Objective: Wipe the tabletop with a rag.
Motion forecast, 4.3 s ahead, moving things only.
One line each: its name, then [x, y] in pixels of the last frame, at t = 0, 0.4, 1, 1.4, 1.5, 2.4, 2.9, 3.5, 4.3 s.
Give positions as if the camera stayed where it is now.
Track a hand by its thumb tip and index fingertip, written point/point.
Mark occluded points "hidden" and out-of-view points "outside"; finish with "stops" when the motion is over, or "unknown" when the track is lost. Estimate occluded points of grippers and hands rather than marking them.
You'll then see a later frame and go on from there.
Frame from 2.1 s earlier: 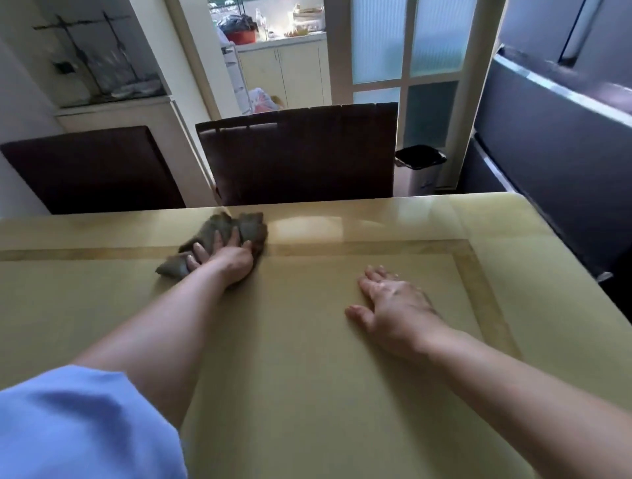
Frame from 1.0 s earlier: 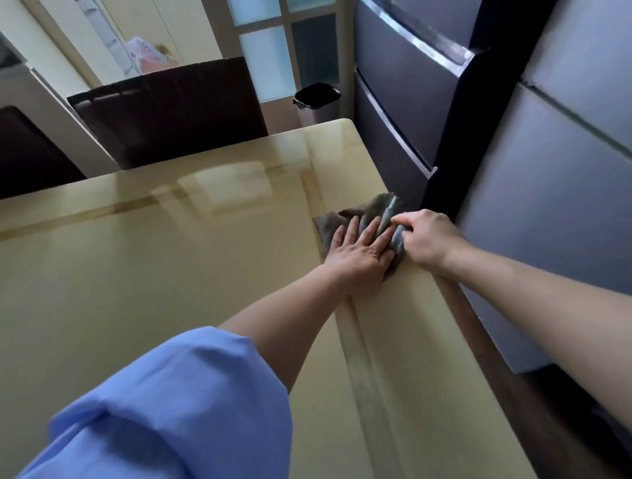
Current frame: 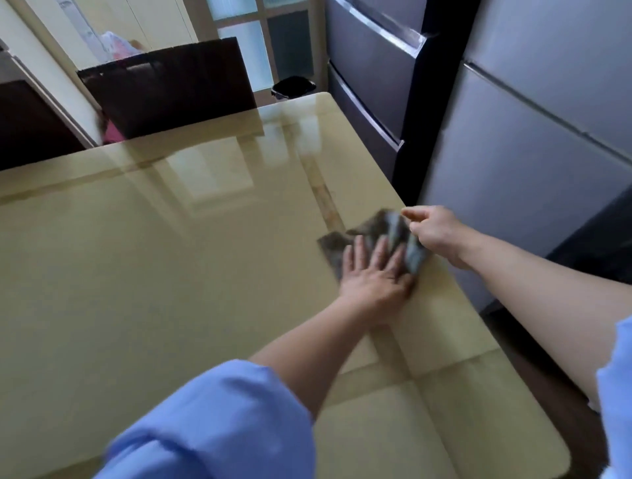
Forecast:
gray-green rag: [375, 247] [293, 302] [167, 385] [439, 421] [434, 442] [47, 422] [292, 347] outside outside
left hand: [406, 272]/[399, 240] [307, 329]/[301, 289] [208, 406]/[193, 363] outside/[478, 433] outside/[475, 462] [81, 438]/[74, 394] [316, 386]/[319, 338] outside outside
right hand: [415, 226]/[400, 213] [362, 285]/[373, 261] [347, 379]/[343, 339] [539, 423]/[517, 375] [514, 426]/[495, 378] [288, 435]/[299, 423] [352, 422]/[345, 381] outside unknown

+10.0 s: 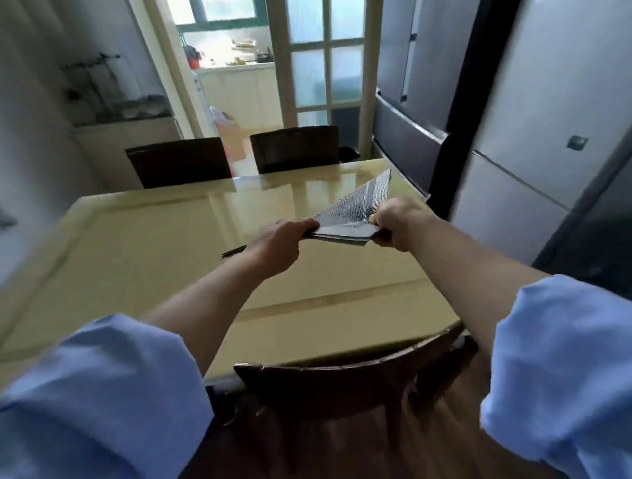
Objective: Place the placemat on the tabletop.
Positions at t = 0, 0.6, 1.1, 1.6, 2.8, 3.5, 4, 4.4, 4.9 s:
dark gray woven placemat: [331, 221] [235, 243] [247, 278] [254, 281] [357, 316] [350, 328] [389, 300] stops
dark gray woven placemat: hidden hidden hidden hidden [238, 266] [238, 266] [238, 266] [193, 257] [157, 272]
left hand: [289, 235]/[319, 223] [211, 247]/[229, 228] [247, 292]/[256, 278] [236, 288]/[241, 276] [350, 304]/[349, 290] [323, 304]/[318, 283] [241, 295]/[240, 279] [187, 278]/[192, 267] [138, 278]/[145, 274]
right hand: [374, 221]/[370, 218] [270, 226]/[260, 221] [272, 263]/[284, 250] [272, 287]/[271, 266] [378, 311]/[376, 281] [362, 291]/[358, 278] [280, 273]/[291, 261] [231, 267]/[242, 257] [171, 274]/[176, 264]

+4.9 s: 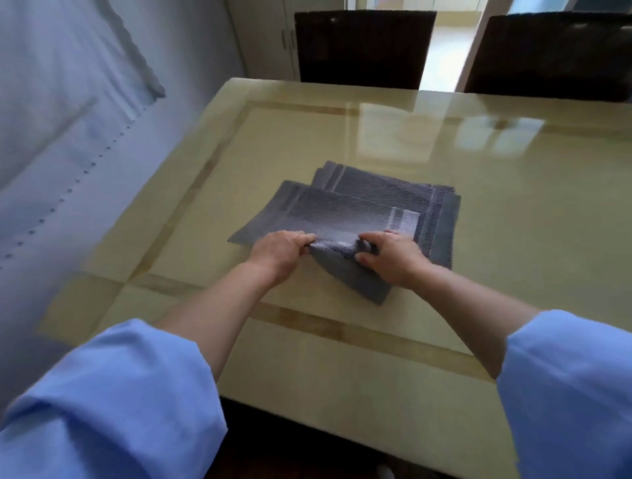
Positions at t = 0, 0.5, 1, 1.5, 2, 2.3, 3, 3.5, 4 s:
dark gray woven placemat: [324, 229] [252, 284] [316, 312] [316, 330] [311, 338] stops
dark gray woven placemat: [393, 201] [393, 201] [393, 201] [393, 201] [393, 201] [381, 221] [352, 180] [346, 134] [344, 112]
left hand: [310, 243]/[316, 234] [209, 318]/[213, 309] [228, 343]/[251, 295] [240, 326]/[261, 276] [304, 227]/[305, 217] [342, 232]/[347, 200] [326, 166]/[329, 158] [319, 144]/[317, 132] [319, 121]/[317, 114]
right hand: [357, 253]/[359, 233] [260, 321]/[260, 296] [314, 341]/[316, 322] [316, 312]/[316, 298] [380, 247]/[383, 238] [403, 241]/[418, 218] [376, 191]/[396, 168] [352, 156]/[359, 144] [358, 134]/[365, 123]

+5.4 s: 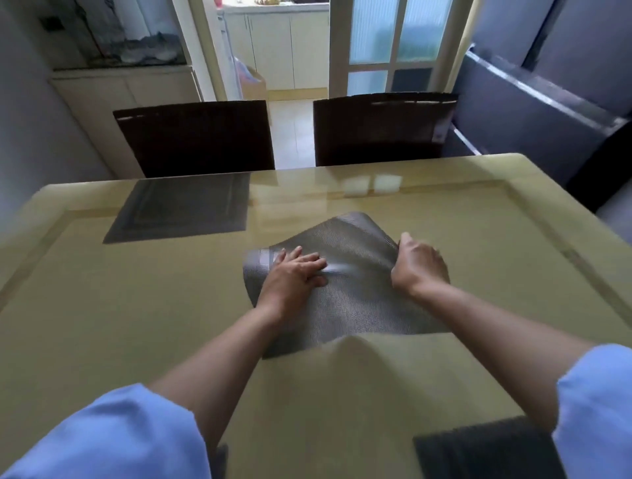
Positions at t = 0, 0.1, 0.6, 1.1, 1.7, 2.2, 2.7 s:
dark gray woven placemat: [351, 281] [376, 263] [418, 235] [405, 195] [408, 183] stops
left hand: [325, 275]/[326, 255] [364, 254]/[360, 229] [394, 252]/[382, 230] [383, 211]/[375, 199] [384, 211]/[375, 194] [376, 256]/[363, 244] outside/[355, 451]
right hand: [409, 254]/[406, 249] [450, 237]/[445, 227] [435, 257]/[437, 238] [422, 216]/[427, 202] [423, 209]/[425, 196] [457, 234]/[450, 217] [503, 468]/[480, 381]

